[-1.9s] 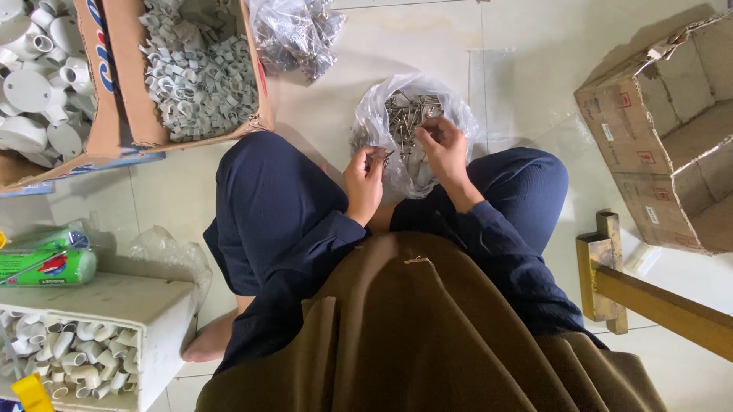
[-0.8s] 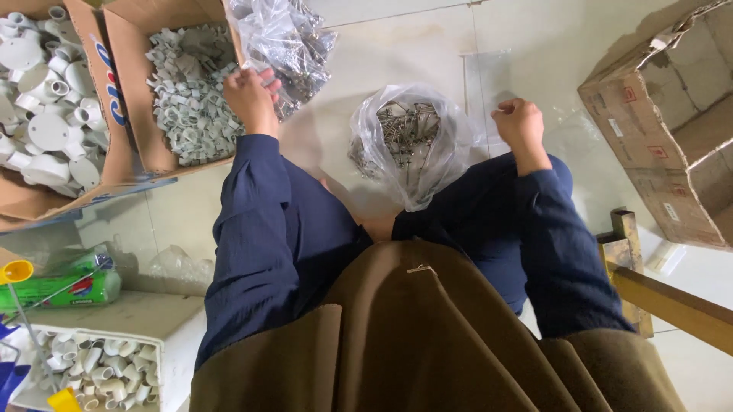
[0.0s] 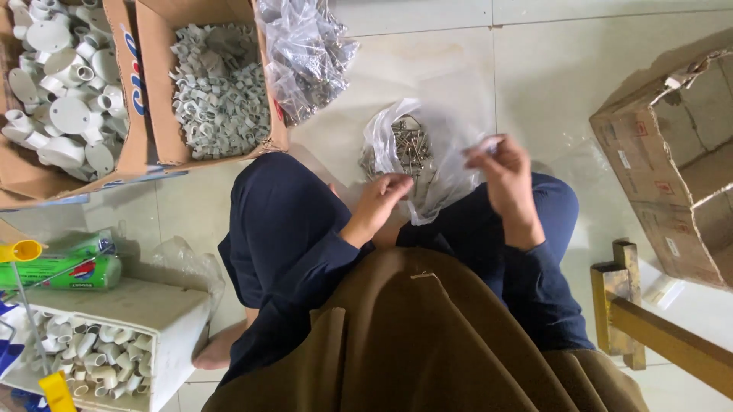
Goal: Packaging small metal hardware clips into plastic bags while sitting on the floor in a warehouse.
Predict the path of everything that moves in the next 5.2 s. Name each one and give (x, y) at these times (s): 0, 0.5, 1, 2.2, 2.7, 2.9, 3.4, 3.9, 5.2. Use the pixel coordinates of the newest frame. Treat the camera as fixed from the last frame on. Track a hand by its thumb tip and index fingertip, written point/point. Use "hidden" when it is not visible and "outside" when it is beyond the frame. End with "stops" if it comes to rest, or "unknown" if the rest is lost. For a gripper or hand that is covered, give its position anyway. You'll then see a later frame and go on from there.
small clear plastic bag: (449, 120) (398, 166) (385, 201) (400, 197) (394, 225) (397, 230) (400, 212) (395, 196) (396, 203)
left hand: (412, 177)/(408, 178) (367, 159)/(358, 167) (420, 234)/(410, 228) (400, 205)/(395, 192) (383, 213)/(386, 208) (395, 221)/(394, 215) (400, 200)/(400, 197) (391, 177)/(394, 175) (397, 188)/(394, 187)
right hand: (468, 152)/(474, 149) (446, 197)/(450, 183) (419, 214)/(421, 216) (424, 203)/(430, 194) (425, 158)/(427, 152) (405, 152)/(418, 141) (427, 144)/(430, 140) (399, 185)/(399, 170) (405, 184)/(414, 174)

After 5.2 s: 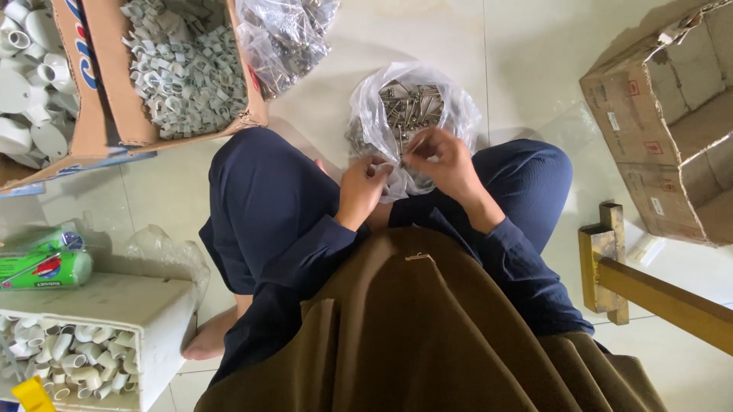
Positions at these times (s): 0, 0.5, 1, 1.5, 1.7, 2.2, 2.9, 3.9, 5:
metal screw: hidden hidden (433, 132) (396, 173) hidden hidden hidden hidden hidden
right hand: (401, 161)/(411, 151) (415, 154)/(424, 146) (427, 135)/(432, 126) (409, 175)/(407, 163) (414, 137)/(417, 132) (392, 154)/(409, 145) (412, 137)/(426, 130) (407, 135)/(411, 131) (469, 112)/(474, 107)

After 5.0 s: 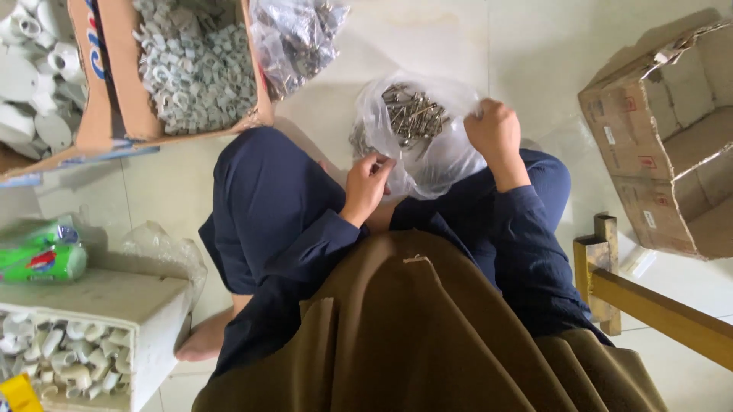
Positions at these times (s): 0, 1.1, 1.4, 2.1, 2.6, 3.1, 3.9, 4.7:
metal screw: hidden hidden hidden (430, 127) (396, 175) hidden hidden hidden
right hand: (474, 122)/(478, 117) (412, 153)/(420, 131) (431, 147)/(434, 133) (426, 132)/(430, 124) (413, 157)/(410, 145) (430, 151)/(431, 145) (410, 156)/(410, 147) (418, 143)/(421, 138)

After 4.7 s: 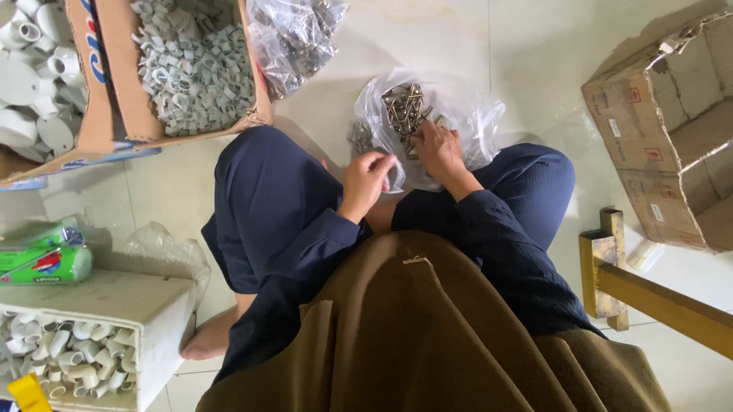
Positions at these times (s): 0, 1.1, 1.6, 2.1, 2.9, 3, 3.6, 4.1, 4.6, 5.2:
right hand: (415, 141)/(418, 136) (411, 156)/(410, 151) (425, 129)/(426, 122) (424, 131)/(423, 125) (440, 133)/(436, 131) (433, 138)/(432, 130) (407, 156)/(397, 144) (409, 154)/(423, 150) (439, 132)/(441, 134) (425, 145)/(427, 139)

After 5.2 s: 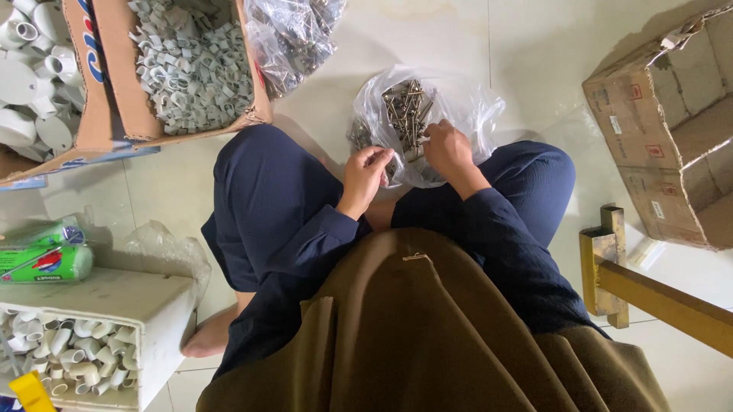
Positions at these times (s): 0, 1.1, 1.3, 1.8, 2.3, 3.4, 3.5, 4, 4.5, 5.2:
metal screw: hidden (422, 133) (406, 158) hidden hidden hidden hidden hidden hidden hidden
few metal screws: hidden hidden hidden hidden hidden (433, 132) (430, 135) (405, 146) (389, 164) hidden
right hand: (425, 143)/(427, 137) (423, 129)/(423, 124) (410, 153)/(409, 142) (415, 155)/(413, 149) (416, 159)/(414, 161) (431, 127)/(425, 122) (428, 130)/(423, 126) (410, 139)/(405, 130) (392, 160)/(391, 147) (401, 157)/(401, 152)

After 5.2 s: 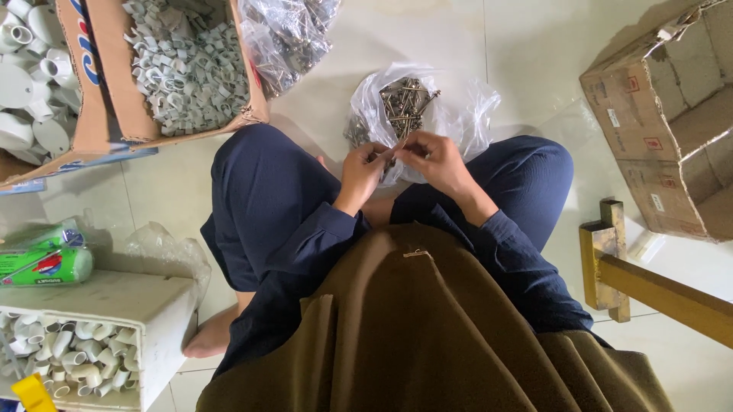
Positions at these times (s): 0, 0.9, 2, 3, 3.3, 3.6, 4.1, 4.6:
right hand: (397, 155)/(398, 149) (406, 166)/(405, 160) (390, 174)/(388, 153) (418, 145)/(415, 149) (423, 146)/(422, 149) (418, 137)/(416, 132) (423, 130)/(420, 125) (419, 137)/(424, 137)

